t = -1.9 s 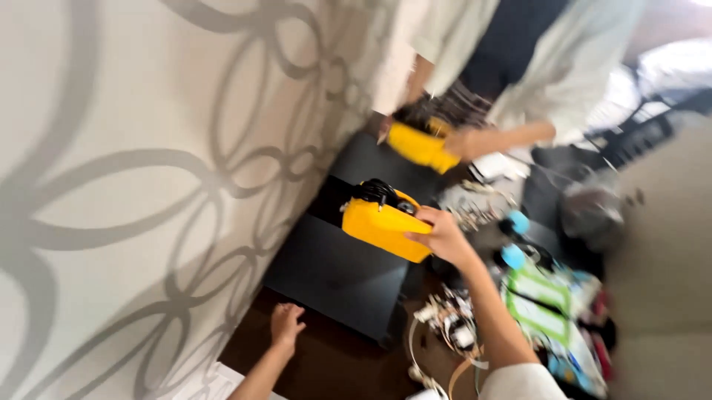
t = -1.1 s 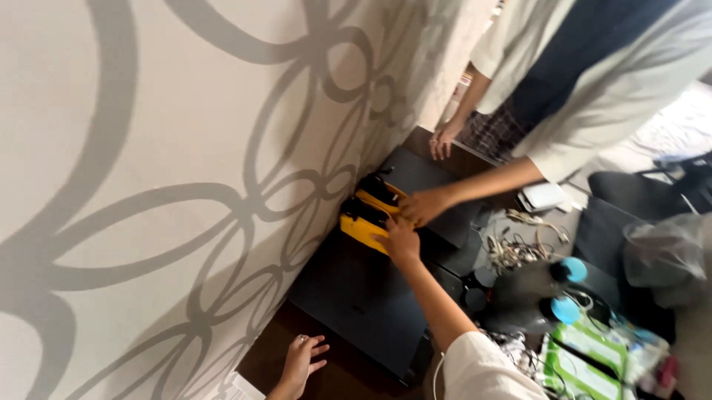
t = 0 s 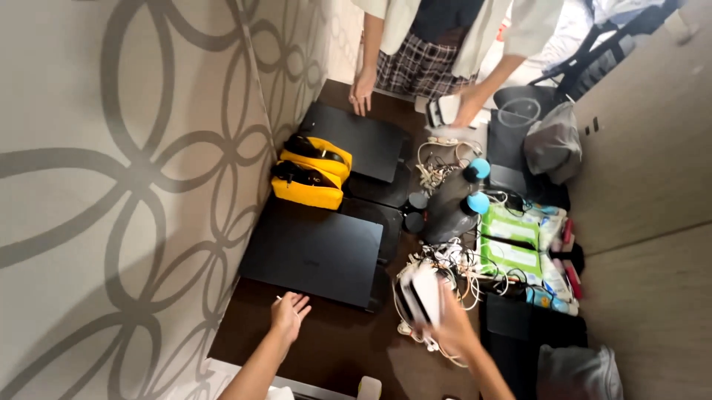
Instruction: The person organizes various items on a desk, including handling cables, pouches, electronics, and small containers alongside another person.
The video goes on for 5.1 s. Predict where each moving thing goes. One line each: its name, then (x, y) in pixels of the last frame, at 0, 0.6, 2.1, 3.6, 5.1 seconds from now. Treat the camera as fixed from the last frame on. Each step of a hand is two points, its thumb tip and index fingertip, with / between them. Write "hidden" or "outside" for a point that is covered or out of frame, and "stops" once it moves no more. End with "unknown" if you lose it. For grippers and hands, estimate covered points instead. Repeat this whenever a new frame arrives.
stack of white power banks: (419, 296) (358, 208) (363, 203) stops
short white USB cable: hidden hidden (344, 265) (363, 262) (359, 273)
left hand: (293, 290)/(297, 290) (309, 286)/(306, 296) (338, 252)/(351, 279) (342, 241)/(359, 236) (347, 273)/(344, 297)
right hand: (414, 320)/(426, 277) (373, 228)/(368, 192) (364, 233)/(358, 230) (405, 287)/(399, 284) (355, 280)/(351, 276)

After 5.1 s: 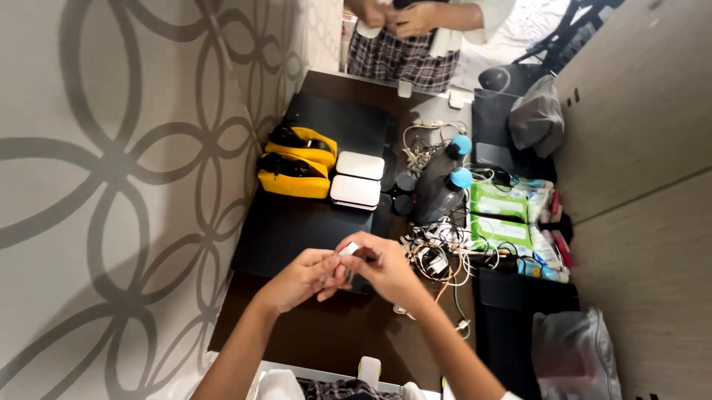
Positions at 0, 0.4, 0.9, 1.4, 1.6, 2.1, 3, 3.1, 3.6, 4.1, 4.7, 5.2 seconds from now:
short white USB cable: (347, 253) (344, 265) (322, 237) (331, 238) (332, 238) (356, 199) (358, 209) (358, 207) (370, 233) (377, 249) (368, 239) (371, 255)
cream cable tie: hidden hidden hidden (398, 251) (406, 231) (378, 197) (367, 213) (367, 213) (377, 233) (384, 246) hidden hidden
left hand: (336, 255)/(336, 277) (336, 249)/(356, 259) (322, 232)/(328, 246) (334, 242)/(347, 245) (336, 237)/(343, 252) (367, 204)/(373, 204) (354, 205)/(379, 198) (350, 206)/(361, 211) (367, 226)/(373, 196) (373, 240)/(386, 250) (373, 247)/(361, 244) (371, 261)/(362, 249)
right hand: (343, 260)/(339, 257) (348, 254)/(345, 245) (403, 258)/(400, 259) (396, 253)/(398, 252) (405, 224)/(406, 222) (387, 196)/(392, 187) (375, 216)/(372, 212) (379, 216)/(376, 210) (385, 230)/(382, 221) (387, 247)/(376, 232) (368, 249)/(367, 238) (374, 276)/(378, 261)

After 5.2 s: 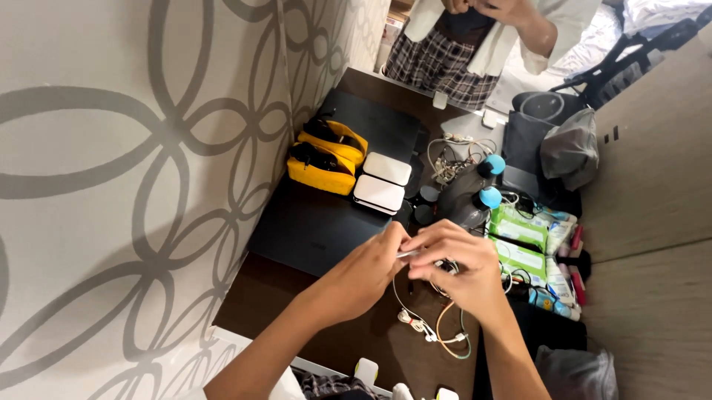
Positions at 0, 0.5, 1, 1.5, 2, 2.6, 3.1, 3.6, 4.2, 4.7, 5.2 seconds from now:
short white USB cable: (405, 254) (401, 247) (398, 240) (410, 254) (400, 279) (393, 278) (376, 257) (370, 248) (383, 255) (401, 272) (399, 266)
cream cable tie: hidden hidden (403, 243) (417, 260) (414, 268) (410, 279) hidden hidden (413, 261) (415, 271) (414, 259)
left hand: (402, 261)/(395, 247) (408, 255)/(387, 248) (393, 227)/(399, 247) (395, 236)/(409, 257) (386, 253)/(397, 263) (412, 287)/(397, 278) (379, 246)/(392, 251) (372, 241)/(387, 248) (406, 262)/(401, 264) (413, 278)/(393, 280) (409, 267)/(393, 274)
right hand: (407, 276)/(414, 261) (395, 252)/(398, 244) (416, 252)/(415, 238) (406, 259)/(419, 250) (402, 286)/(407, 278) (411, 294)/(413, 268) (392, 274)/(398, 255) (388, 267)/(390, 255) (412, 266)/(421, 255) (430, 255)/(452, 266) (433, 246)/(473, 265)

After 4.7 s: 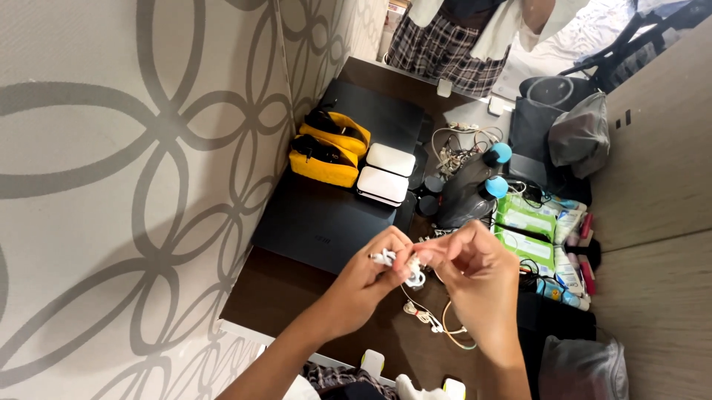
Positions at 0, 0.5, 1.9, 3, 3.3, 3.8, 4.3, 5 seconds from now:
short white USB cable: (399, 266) (397, 260) (404, 142) (431, 119) (408, 145) (376, 183) (347, 165) hidden
cream cable tie: (414, 264) (412, 252) (432, 129) (438, 129) (416, 152) (379, 186) (346, 165) hidden
left hand: (411, 272)/(391, 274) (407, 260)/(392, 267) (432, 135)/(412, 139) (419, 129)/(432, 94) (411, 149)/(410, 139) (364, 173)/(361, 159) (331, 191)/(339, 174) (330, 208)/(337, 181)
right hand: (429, 248)/(451, 259) (431, 239)/(472, 257) (449, 127)/(488, 131) (443, 140)/(464, 118) (425, 162)/(432, 147) (392, 186)/(391, 179) (353, 158)/(357, 161) (343, 178)/(340, 170)

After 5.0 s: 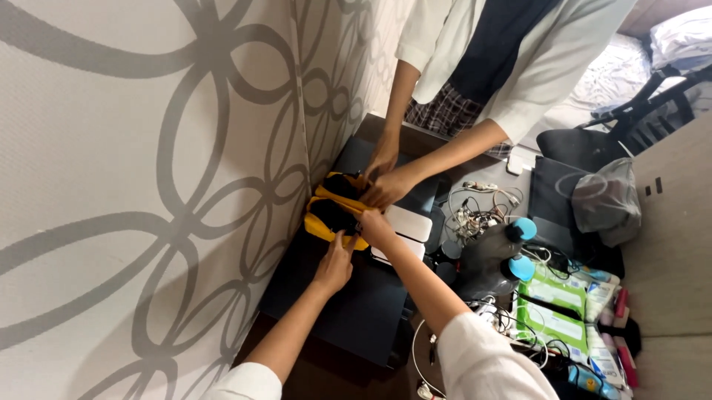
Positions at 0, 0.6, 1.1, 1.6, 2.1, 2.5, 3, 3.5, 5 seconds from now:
yellow zip pouch: (334, 223) (344, 218) (344, 218) (344, 218) (337, 212) (341, 207) (340, 204) (344, 210) (377, 211)
bundled white earphones: (427, 392) (427, 392) (431, 388) (428, 232) (373, 212) hidden hidden hidden hidden
left hand: (346, 261)/(355, 233) (417, 388)/(441, 391) unknown
right hand: (361, 229)/(358, 220) (454, 374)/(452, 368) (430, 393)/(432, 384) (439, 224)/(421, 226) (376, 211)/(376, 207) (371, 206)/(372, 208) (368, 212)/(365, 211) (368, 219)/(370, 220) (543, 355)/(573, 331)

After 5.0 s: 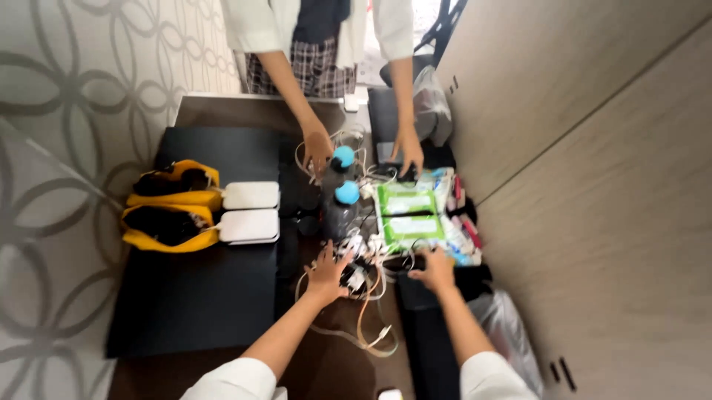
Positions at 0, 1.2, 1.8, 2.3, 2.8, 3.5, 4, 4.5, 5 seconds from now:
tangle of cables and chargers: (356, 278) (351, 314) (356, 311) (350, 313) (342, 320) (349, 315) stops
cream cable tie: hidden (403, 243) (403, 243) (373, 244) (378, 240) (366, 223) (396, 210) (394, 207) (401, 214)
dark bottle with blue cap: (342, 216) (342, 216) (342, 216) (342, 216) (342, 216) (342, 216) (308, 186) (334, 203) (347, 206)
left hand: (347, 291)/(348, 248) (317, 315)/(316, 291) (353, 279)/(353, 267) (340, 288)/(336, 280) (351, 280)/(345, 264) (338, 234)/(315, 224) (313, 185)/(283, 172) (349, 206)/(317, 180) (362, 215)/(331, 188)
right hand: (411, 273)/(426, 242) (370, 369)/(370, 351) (371, 289)/(361, 275) (379, 262)/(370, 252) (386, 260)/(388, 258) (370, 248)/(372, 246) (385, 227)/(383, 232) (385, 228)/(381, 233) (388, 239)/(376, 244)

